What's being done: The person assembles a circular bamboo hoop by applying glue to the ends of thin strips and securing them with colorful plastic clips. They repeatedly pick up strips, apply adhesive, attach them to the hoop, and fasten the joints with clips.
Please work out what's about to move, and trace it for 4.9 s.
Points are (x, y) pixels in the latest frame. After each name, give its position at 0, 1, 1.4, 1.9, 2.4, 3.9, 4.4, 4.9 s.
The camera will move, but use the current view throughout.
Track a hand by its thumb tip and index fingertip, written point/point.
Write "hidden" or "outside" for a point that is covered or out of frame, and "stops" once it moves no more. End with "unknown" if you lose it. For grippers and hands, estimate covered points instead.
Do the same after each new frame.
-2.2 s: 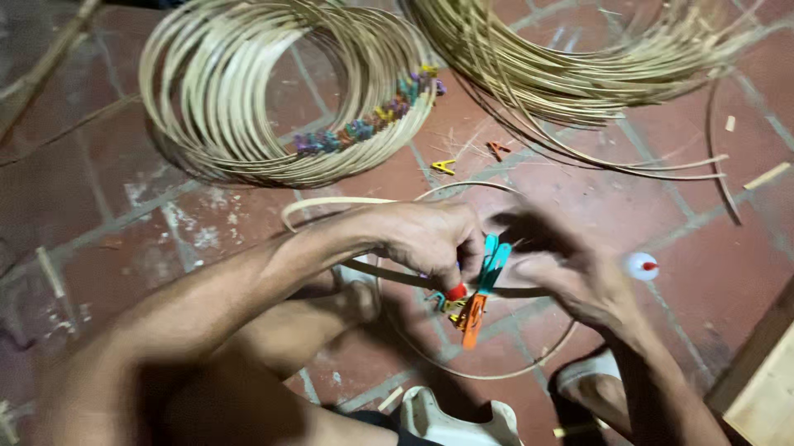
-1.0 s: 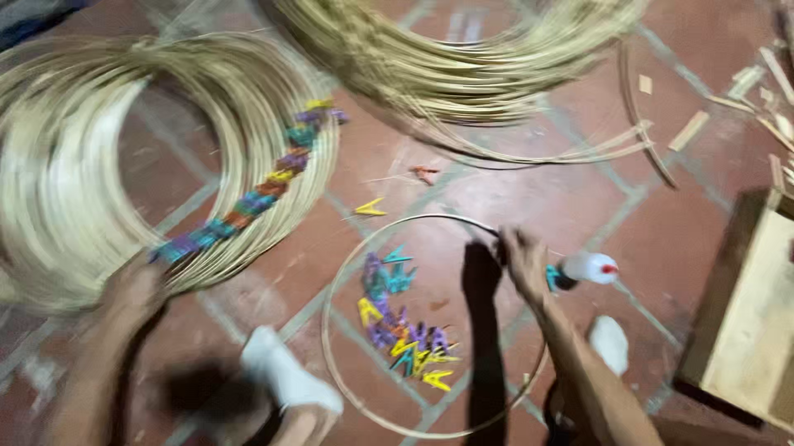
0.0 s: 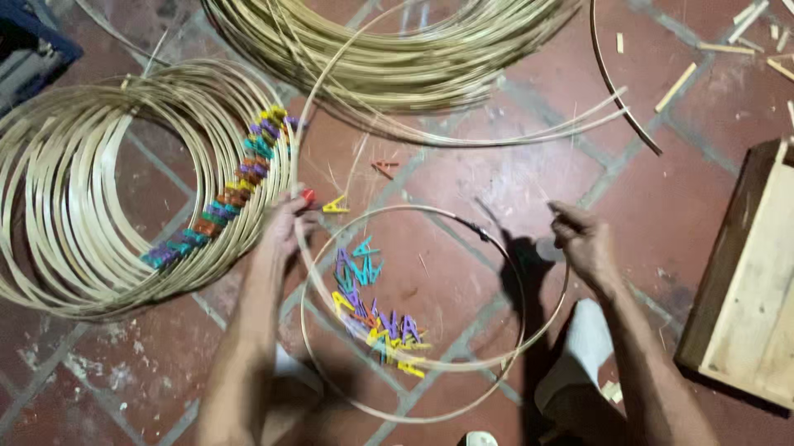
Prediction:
thin bamboo strip: (366, 344) outside outside outside outside outside (722, 330) (359, 189)
white glue bottle with red cap: (550, 249) (550, 249) (550, 249) (550, 249) (550, 249) (550, 249) (558, 250) (568, 251)
bamboo ring with black taped joint: (413, 313) (414, 311) (422, 329) (421, 341) (417, 349) (400, 350) stops
left hand: (304, 197)/(305, 188) (273, 279)/(271, 268) (281, 274)/(276, 261) (318, 283)/(329, 275) (429, 253)/(429, 262) outside outside (393, 369)/(398, 352)
right hand: (553, 226)/(546, 205) (507, 256)/(502, 244) (510, 265)/(501, 257) (484, 265)/(480, 255) (472, 264)/(467, 261) outside outside (562, 258)/(604, 221)

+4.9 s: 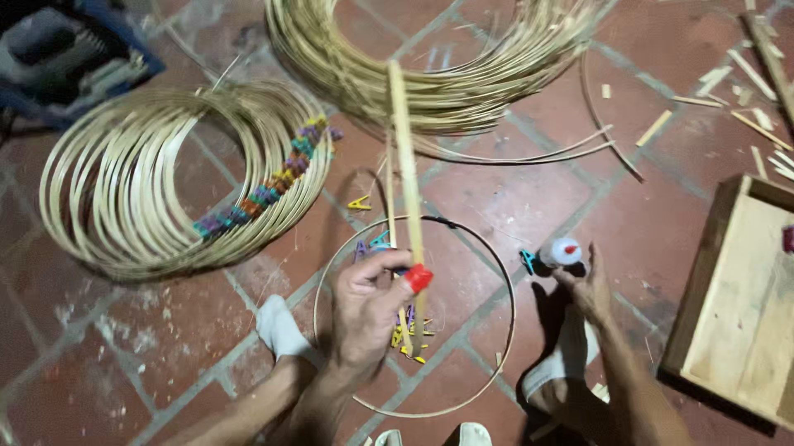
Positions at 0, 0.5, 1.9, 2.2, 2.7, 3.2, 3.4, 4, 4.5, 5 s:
thin bamboo strip: (403, 161) (399, 191) (399, 214) (376, 212) (406, 201) (424, 209) (419, 209) (441, 218) (491, 264) (445, 265)
white glue bottle with red cap: (561, 254) (540, 244) (531, 253) (577, 266) stops
teal plastic clip: (527, 261) (527, 261) (527, 261) (527, 261) (525, 276) (413, 327) (414, 325) (394, 310) (420, 343) (431, 306)
purple plastic clip: hidden hidden hidden hidden hidden hidden hidden (441, 326) (457, 335) (500, 361)
left hand: (418, 281)/(422, 272) (410, 317)/(401, 269) (399, 325)/(397, 282) (372, 323)/(373, 283) (389, 324)/(393, 285) (393, 342)/(402, 310) (388, 343)/(398, 310) (380, 305)/(391, 284) (408, 328)/(414, 320) (424, 362)/(436, 355)
right hand: (557, 265)/(594, 236) (531, 268)/(554, 229) (536, 282)/(547, 234) (570, 269)/(597, 258) (525, 285)/(534, 274) (444, 341)/(427, 317) (450, 339)/(435, 312) (447, 351)/(433, 328) (438, 377)/(430, 358) (501, 366)/(475, 316)

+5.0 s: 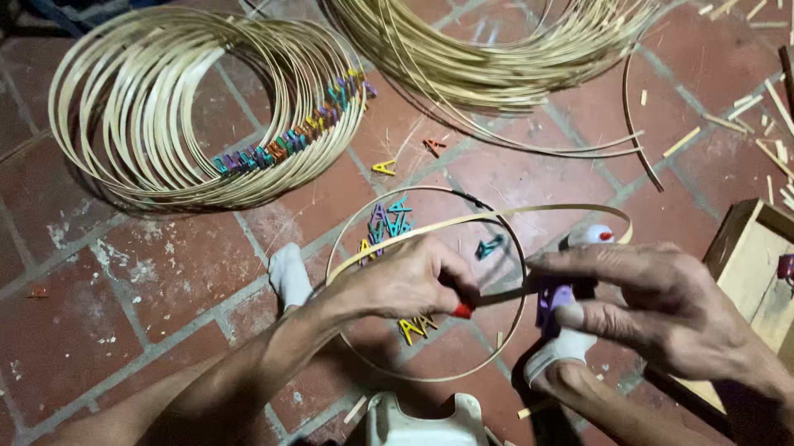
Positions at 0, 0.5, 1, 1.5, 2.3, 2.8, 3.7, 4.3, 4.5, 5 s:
thin bamboo strip: (496, 213) (482, 215) (481, 216) (481, 220) (528, 159) (542, 185) (125, 104) (158, 112) stops
thin bamboo strip: hidden hidden hidden hidden hidden (462, 118) (462, 118) (462, 118) (457, 128) (442, 174)
teal plastic clip: (488, 248) hidden hidden hidden (479, 233) (488, 271) (222, 167) (219, 167) (219, 167) hidden
purple plastic clip: (555, 307) (484, 275) (482, 275) (478, 272) (434, 194) (451, 226) (205, 168) (210, 172) stops
left hand: (463, 306)/(474, 301) (470, 314)/(474, 305) (466, 314)/(469, 305) (465, 313)/(471, 303) (442, 242)/(443, 236) (454, 269)/(451, 265) (190, 176)/(196, 171) (187, 185)/(187, 182) (199, 176)/(200, 181) (363, 159)/(372, 168)
right hand: (559, 311)/(532, 262) (493, 270)/(476, 245) (490, 277)/(468, 244) (486, 278)/(472, 236) (485, 255)/(480, 239) (505, 294)/(488, 264) (516, 270)/(532, 267) (572, 170)/(568, 182) (593, 158)/(594, 172) (617, 169)/(620, 157)

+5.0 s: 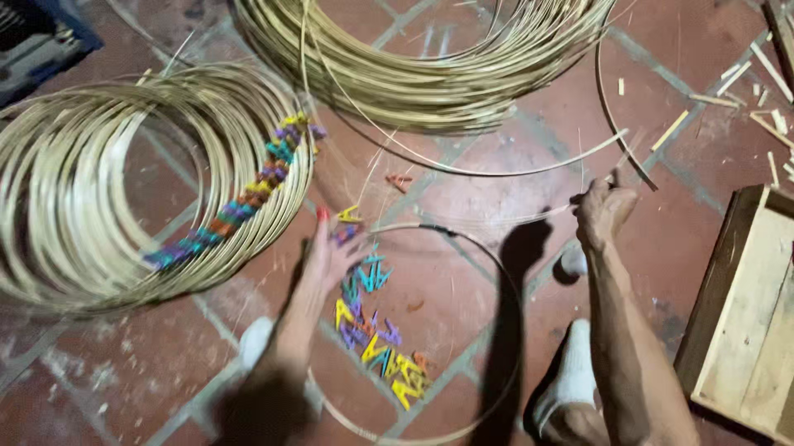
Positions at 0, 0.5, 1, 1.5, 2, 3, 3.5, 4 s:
thin bamboo strip: (409, 217) outside outside outside outside outside outside outside
bamboo ring with black taped joint: (412, 334) (412, 334) (412, 334) (430, 334) (416, 343) (414, 355) (405, 353) (405, 353)
left hand: (319, 217)/(334, 219) (278, 232)/(275, 220) (244, 248)/(240, 232) (285, 249)/(281, 233) (351, 254)/(361, 254) (431, 265)/(428, 273) (414, 249)/(416, 250) outside
right hand: (600, 179)/(602, 164) (531, 281)/(523, 260) (509, 263)/(499, 248) (509, 271)/(501, 262) (472, 254)/(470, 253) (457, 273)/(455, 278) (485, 296)/(482, 299) outside

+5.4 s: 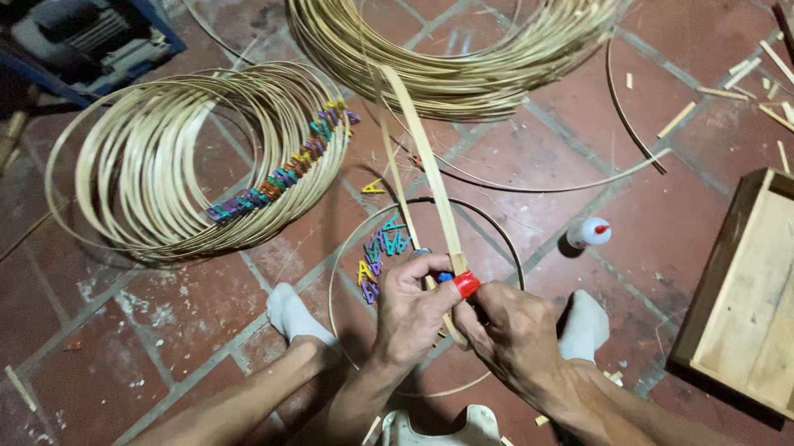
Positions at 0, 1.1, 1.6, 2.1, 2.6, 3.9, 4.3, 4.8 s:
thin bamboo strip: (428, 167) (429, 183) (434, 200) (448, 205) (408, 204) (436, 215) (440, 205) (444, 209)
white glue bottle with red cap: (588, 233) (582, 260) (580, 300) (610, 324) (572, 240) (588, 257) stops
orange plastic clip: hidden hidden hidden hidden hidden (467, 316) (464, 323) (455, 290)
left hand: (461, 283)/(467, 276) (466, 331)/(470, 290) (475, 339)/(480, 298) (483, 345)/(493, 305) (441, 328)/(446, 281) (441, 343)/(455, 301) (440, 346)/(459, 306) (426, 302)/(446, 263)
right hand: (464, 304)/(484, 315) (577, 292)/(593, 230) (580, 352)/(554, 260) (604, 373)/(571, 264) (569, 265)/(583, 224) (500, 326)/(487, 310) (502, 330)/(489, 315) (463, 366)/(438, 347)

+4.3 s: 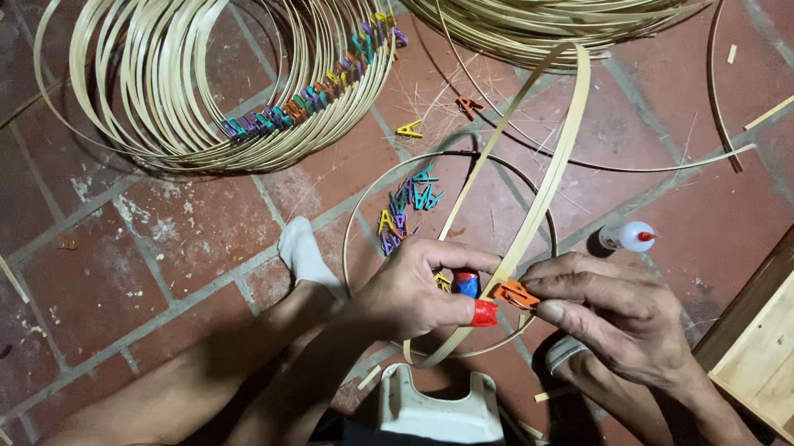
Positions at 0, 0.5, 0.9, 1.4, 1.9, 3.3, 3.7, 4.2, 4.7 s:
thin bamboo strip: (561, 155) (557, 157) (593, 234) (527, 186) (572, 206) (162, 54) (123, 64) (153, 52) (153, 52)
thin bamboo strip: (533, 140) (533, 140) (533, 140) (533, 140) (533, 140) (533, 140) (500, 10) (539, 56) (393, 341)
orange plastic clip: (516, 295) (519, 259) (503, 314) (518, 352) (504, 296) (230, 144) (183, 155) hidden hidden
olive-yellow plastic clip: hidden (448, 294) (463, 284) (497, 262) (465, 236) (217, 143) (171, 157) (216, 129) (216, 129)
left hand: (487, 316)/(511, 274) (476, 265)/(506, 224) (462, 308)/(493, 275) (482, 335)/(514, 275) (464, 292)/(483, 241) (204, 147)/(215, 145) (177, 169)/(176, 159) (302, 134)/(318, 144) (323, 141)/(322, 127)
right hand: (555, 308)/(542, 288) (472, 323)/(449, 300) (543, 261)/(535, 255) (513, 279)/(497, 258) (691, 194)/(674, 177) (649, 127)/(652, 122) (648, 124)/(652, 117) (691, 159)/(698, 142) (570, 209)/(561, 187)

